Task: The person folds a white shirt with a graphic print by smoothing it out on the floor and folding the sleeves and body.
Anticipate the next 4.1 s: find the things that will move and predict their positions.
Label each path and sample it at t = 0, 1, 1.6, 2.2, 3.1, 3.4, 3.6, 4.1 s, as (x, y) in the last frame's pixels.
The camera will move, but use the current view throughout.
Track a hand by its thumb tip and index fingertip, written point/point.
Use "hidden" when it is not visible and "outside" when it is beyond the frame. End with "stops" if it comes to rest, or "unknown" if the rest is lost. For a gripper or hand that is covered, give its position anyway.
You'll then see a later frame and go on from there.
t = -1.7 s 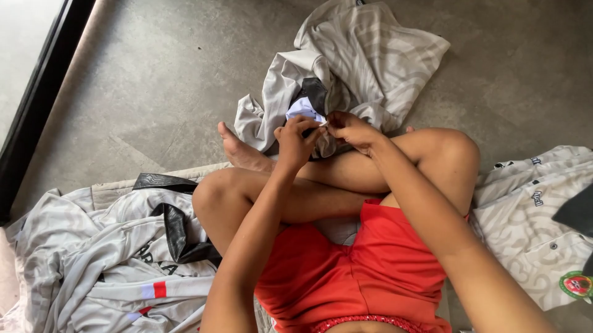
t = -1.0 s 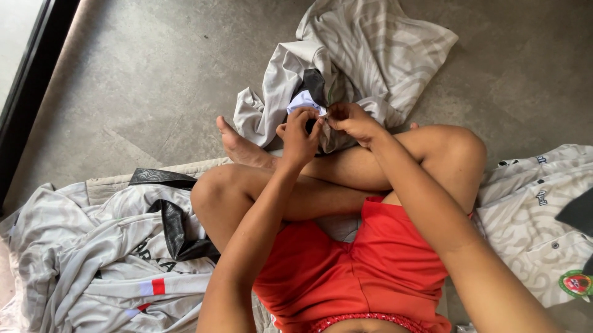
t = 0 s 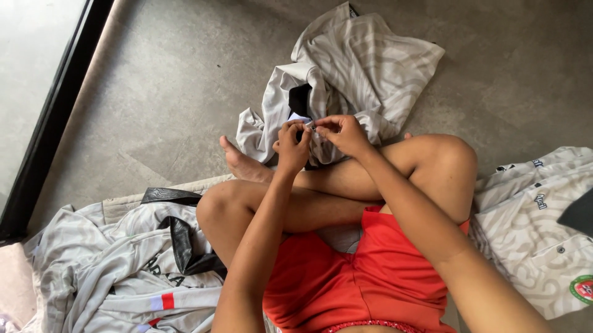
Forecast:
left hand: (310, 129)/(309, 133) (314, 134)/(311, 137) (318, 132)/(289, 113) (264, 106)/(262, 115) (304, 126)/(286, 99) (309, 122)/(298, 120) (316, 131)/(304, 109) (318, 141)/(303, 107)
right hand: (316, 130)/(314, 124) (318, 128)/(311, 121) (327, 120)/(321, 109) (355, 91)/(362, 76) (308, 142)/(312, 137) (317, 134)/(317, 131) (327, 122)/(326, 121) (330, 111)/(331, 112)

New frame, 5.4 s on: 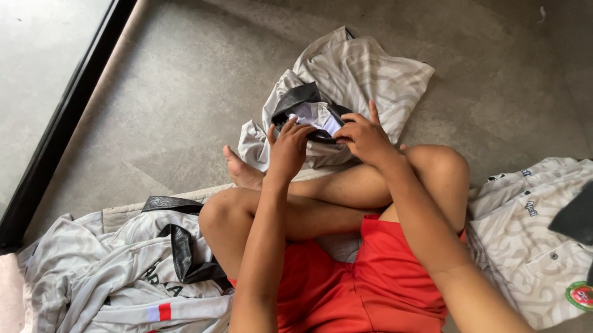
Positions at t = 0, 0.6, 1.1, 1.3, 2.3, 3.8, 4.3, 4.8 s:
white polo shirt with black collar and graphic print: (339, 98) (340, 97) (341, 97) (337, 100) (336, 90) (328, 103) stops
left hand: (301, 142)/(315, 130) (299, 137)/(302, 127) (299, 131)/(280, 116) (334, 155)/(319, 132) (301, 137)/(301, 115) (257, 123)/(261, 140) (281, 125)/(280, 133) (286, 125)/(275, 124)
right hand: (335, 140)/(336, 138) (335, 135)/(336, 132) (359, 143)/(355, 125) (357, 146)/(356, 131) (338, 132)/(328, 118) (340, 141)/(340, 126) (351, 136)/(354, 120) (331, 153)/(329, 104)

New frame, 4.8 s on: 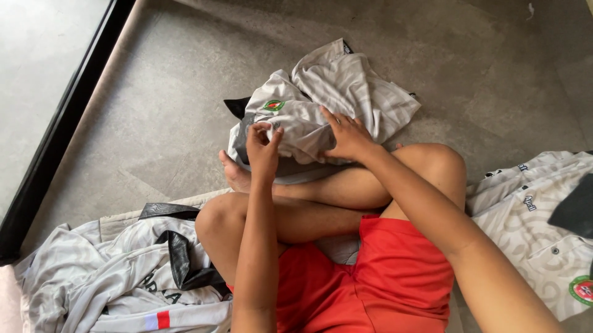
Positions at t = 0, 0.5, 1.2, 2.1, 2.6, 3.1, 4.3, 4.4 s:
white polo shirt with black collar and graphic print: (317, 107) (320, 99) (319, 102) (326, 100) (323, 104) (329, 104) (319, 121) (319, 125)
left hand: (279, 129)/(268, 129) (300, 143)/(290, 117) (263, 130)/(264, 131) (262, 126)/(267, 125) (257, 129)/(250, 120) (330, 169)/(324, 144) (290, 190)/(280, 172) (289, 174)/(274, 160)
right hand: (326, 156)/(322, 106) (389, 88)/(387, 77) (323, 146)/(332, 136) (323, 122)/(334, 115) (346, 117)/(339, 115) (352, 123)/(331, 99) (349, 159)/(360, 159) (342, 124)/(350, 132)

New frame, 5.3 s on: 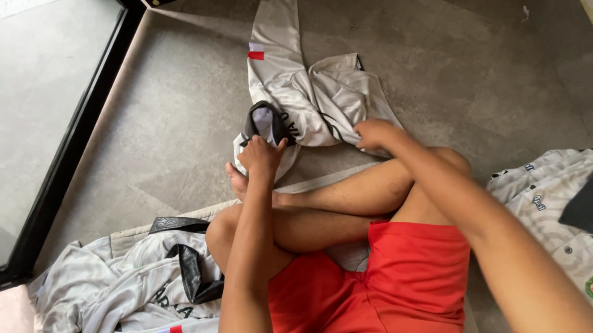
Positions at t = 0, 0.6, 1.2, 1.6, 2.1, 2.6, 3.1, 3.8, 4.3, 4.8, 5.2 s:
white polo shirt with black collar and graphic print: (310, 106) (322, 95) (330, 94) (326, 100) (328, 98) (322, 109) (315, 106) (313, 104) (312, 106) (313, 102) (330, 114)
left hand: (288, 140)/(262, 148) (291, 143)/(274, 160) (282, 120)/(287, 121) (303, 133)/(292, 141) (309, 130)/(299, 133) (254, 125)/(255, 130) (263, 134)/(216, 137) (310, 160)/(303, 149) (308, 157)/(302, 147) (315, 151)/(304, 146) (336, 162)/(322, 152)
right hand: (357, 145)/(360, 139) (337, 145)/(333, 135) (355, 101)/(364, 85) (306, 144)/(315, 155) (317, 136)/(317, 140) (312, 171)/(313, 176) (382, 120)/(394, 120) (385, 112)/(399, 112) (388, 97)/(396, 111) (434, 71)/(421, 76) (494, 90)/(499, 98)

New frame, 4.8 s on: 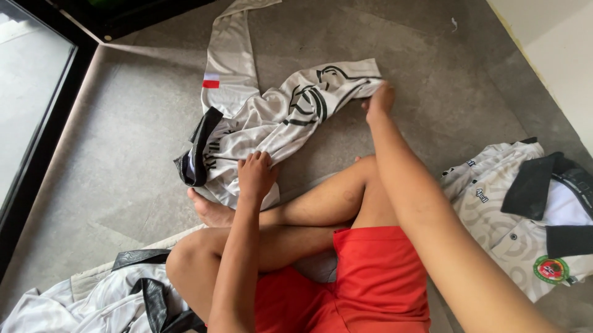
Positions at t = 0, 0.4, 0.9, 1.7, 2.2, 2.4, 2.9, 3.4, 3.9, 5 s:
white polo shirt with black collar and graphic print: (273, 122) (291, 132) (291, 131) (293, 135) (276, 131) (277, 129) (255, 107) (258, 105) (262, 107) (267, 112)
left hand: (279, 169)/(267, 166) (299, 178)/(285, 170) (226, 158)/(209, 157) (202, 165)/(199, 171) (200, 148)/(183, 134) (226, 142)/(212, 125) (232, 142)/(218, 125) (236, 142)/(223, 124) (282, 177)/(280, 166) (260, 169)/(255, 162)
right hand: (383, 84)/(373, 89) (438, 96)/(444, 102) (316, 143)/(311, 129) (332, 151)/(335, 152) (292, 121)/(293, 115) (253, 113)/(249, 99) (208, 70)/(199, 53) (330, 91)/(333, 71) (375, 107)/(383, 104) (404, 95)/(404, 99)

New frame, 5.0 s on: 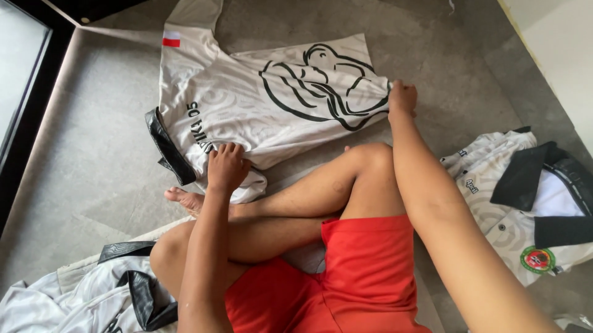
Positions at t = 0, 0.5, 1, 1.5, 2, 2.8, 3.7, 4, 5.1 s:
white polo shirt with black collar and graphic print: (252, 104) (257, 110) (260, 110) (259, 108) (231, 75) (229, 78) (232, 86) stops
left hand: (245, 164)/(240, 157) (249, 160)/(234, 144) (226, 154)/(210, 158) (216, 115)/(202, 102) (185, 75)/(168, 60) (198, 147)/(198, 159) (185, 162)/(154, 168) (252, 160)/(246, 144) (256, 164)/(250, 155)
right hand: (397, 85)/(397, 89) (357, 110)/(375, 109) (394, 90)/(405, 87) (303, 75)/(314, 56) unknown

